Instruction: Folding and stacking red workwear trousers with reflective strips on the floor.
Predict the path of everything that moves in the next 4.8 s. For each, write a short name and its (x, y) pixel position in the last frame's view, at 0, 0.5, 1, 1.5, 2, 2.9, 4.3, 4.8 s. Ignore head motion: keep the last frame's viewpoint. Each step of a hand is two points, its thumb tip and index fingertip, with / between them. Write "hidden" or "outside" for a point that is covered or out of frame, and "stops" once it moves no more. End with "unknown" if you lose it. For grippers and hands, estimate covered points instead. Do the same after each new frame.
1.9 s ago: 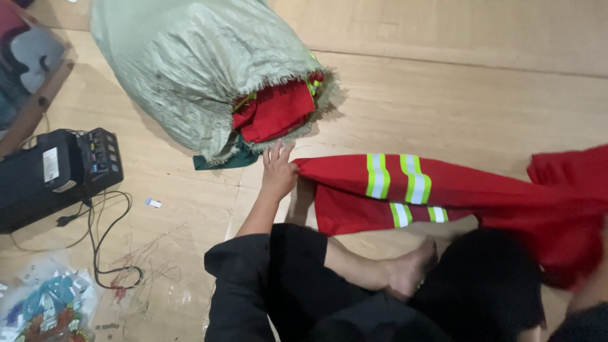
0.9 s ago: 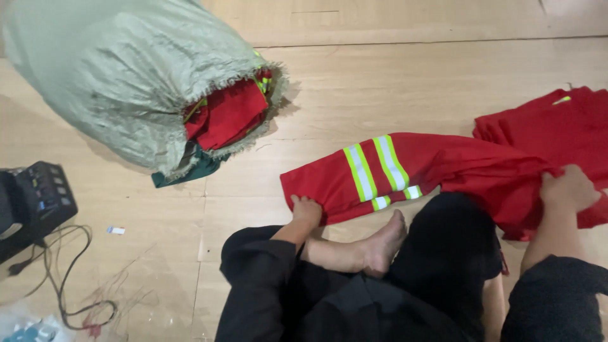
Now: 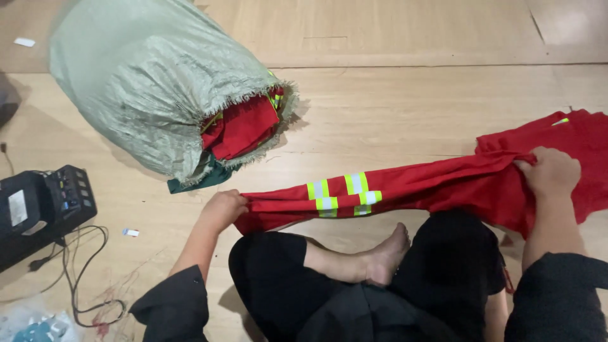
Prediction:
red work trousers with reflective strips: (404, 184) (402, 191) (403, 191) (391, 183) (380, 171) (349, 114) (315, 186) (311, 197)
left hand: (246, 209)/(243, 209) (248, 215)/(242, 215) (255, 212)/(249, 217) (240, 206)/(240, 211) (173, 187)/(182, 171) (140, 215)/(142, 198) (225, 247)/(220, 231) unknown
right hand: (515, 156)/(531, 164) (509, 166)/(526, 171) (511, 166)/(524, 173) (476, 173)/(484, 160) (509, 150)/(514, 144) (503, 135)/(499, 134) (449, 189)/(449, 187) (434, 167)/(440, 161)

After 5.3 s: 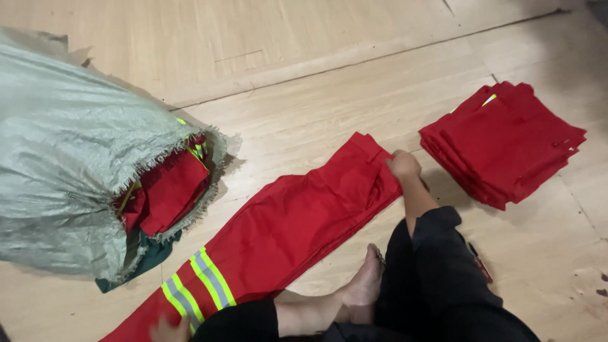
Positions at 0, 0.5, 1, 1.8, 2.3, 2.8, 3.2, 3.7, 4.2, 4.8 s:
red work trousers with reflective strips: (269, 236) (273, 229) (276, 229) (283, 219) (289, 225) (254, 227) (260, 221) stops
left hand: (190, 298)/(171, 300) (310, 268)/(300, 237) (313, 252)/(305, 236) (279, 254)/(284, 236) (174, 279)/(175, 267) (213, 229)/(194, 218) (283, 247)/(258, 231) stops
right hand: (385, 159)/(392, 160) (407, 161)/(412, 161) (405, 166)/(416, 166) (423, 156)/(436, 154) (466, 141)/(467, 138) (438, 132)/(443, 125) (388, 181)/(399, 173) (379, 185)/(390, 180) (384, 181)/(392, 182) (386, 183)/(400, 179)

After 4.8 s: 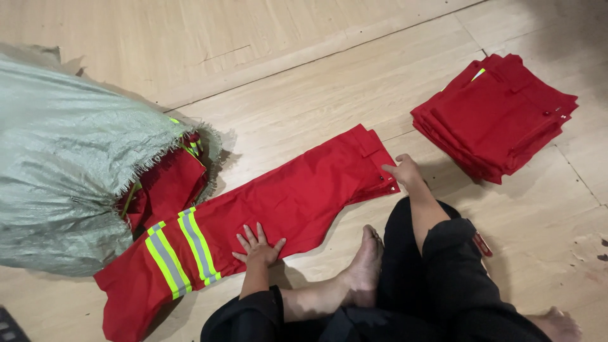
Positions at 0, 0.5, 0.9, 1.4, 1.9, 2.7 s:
red work trousers with reflective strips: (260, 215) (260, 214) (259, 216) (286, 199) (319, 188) (294, 200)
left hand: (284, 237)/(258, 224) (284, 238)/(258, 224) (312, 250)/(302, 220) (313, 252)/(310, 225) (192, 275)/(185, 277) (105, 286)/(97, 285)
right hand: (380, 167)/(394, 163) (390, 176)/(401, 172) (373, 173)/(396, 159) (410, 130)/(421, 109) (336, 206)/(335, 181) (318, 226)/(303, 212)

